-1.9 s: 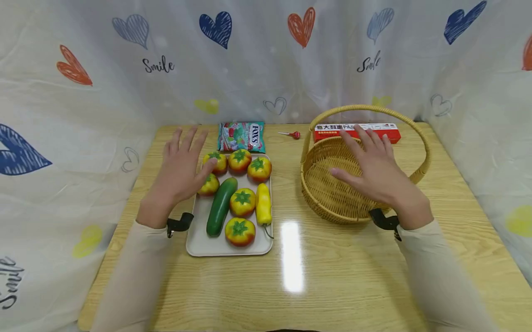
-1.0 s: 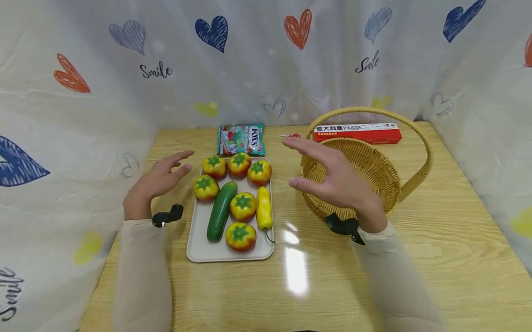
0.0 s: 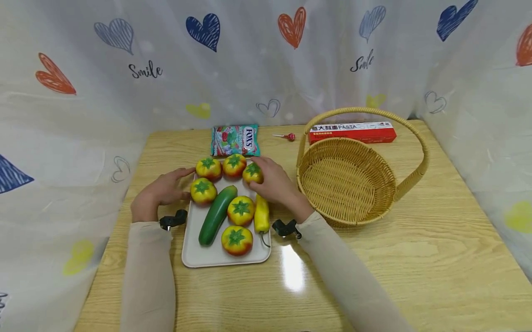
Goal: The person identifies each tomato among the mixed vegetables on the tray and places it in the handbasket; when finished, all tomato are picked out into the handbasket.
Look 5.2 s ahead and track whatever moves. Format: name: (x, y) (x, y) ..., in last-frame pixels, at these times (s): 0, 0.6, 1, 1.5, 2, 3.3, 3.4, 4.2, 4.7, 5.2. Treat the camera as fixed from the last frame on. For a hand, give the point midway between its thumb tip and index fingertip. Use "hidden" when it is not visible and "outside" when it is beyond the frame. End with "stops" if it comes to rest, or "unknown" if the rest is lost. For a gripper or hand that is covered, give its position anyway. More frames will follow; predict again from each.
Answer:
yellow-red tomato: (253, 174) (250, 180) (249, 177) (287, 176) (321, 173) (305, 181) stops
yellow-red tomato: (240, 210) (240, 210) (240, 210) (240, 210) (240, 210) (240, 210) (240, 210) (240, 209) (236, 203) (303, 191)
right hand: (247, 170) (248, 178) (245, 175) (286, 175) (321, 172) (282, 185) (273, 186) (236, 205) (234, 203) (302, 191)

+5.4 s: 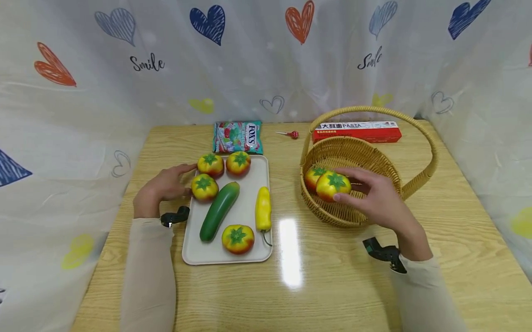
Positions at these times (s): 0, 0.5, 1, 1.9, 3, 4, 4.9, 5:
yellow-red tomato: (332, 186) (323, 191) (319, 187) (320, 166) stops
yellow-red tomato: (238, 239) (238, 239) (238, 239) (238, 239) (246, 237) (337, 202) (321, 192) (324, 193)
right hand: (331, 185) (322, 188) (320, 183) (259, 227) (242, 239) (335, 201) (322, 191) (323, 191)

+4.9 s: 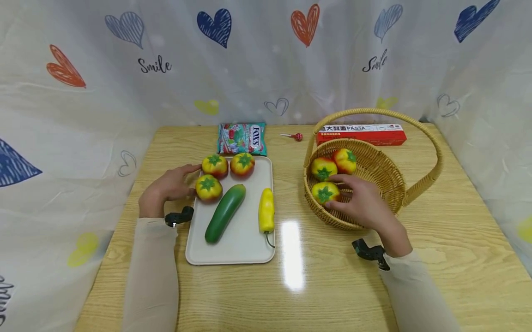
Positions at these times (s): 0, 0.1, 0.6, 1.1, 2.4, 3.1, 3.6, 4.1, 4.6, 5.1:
yellow-red tomato: (325, 194) (328, 194) (321, 175) stops
yellow-red tomato: (243, 164) (243, 164) (243, 164) (243, 164) (245, 169) (359, 197) (339, 204) (336, 202) stops
right hand: (326, 193) (327, 193) (294, 179) (235, 157) (246, 168) (359, 196) (339, 203) (333, 194) (306, 181) (241, 166)

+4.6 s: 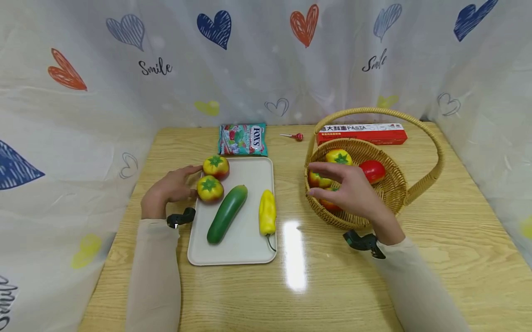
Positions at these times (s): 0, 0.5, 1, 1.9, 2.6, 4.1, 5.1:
yellow-red tomato: (216, 167) (216, 167) (216, 167) (233, 167) (361, 195) (345, 207) (345, 207)
right hand: (307, 181) (241, 167) (214, 157) (233, 166) (361, 195) (316, 189) (214, 188)

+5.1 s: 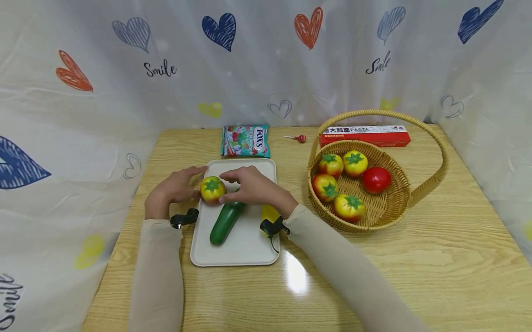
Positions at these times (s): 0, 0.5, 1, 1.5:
yellow-red tomato: (213, 190) (213, 189) (217, 187) (313, 183)
right hand: (218, 189) (210, 184) (216, 186) (312, 184)

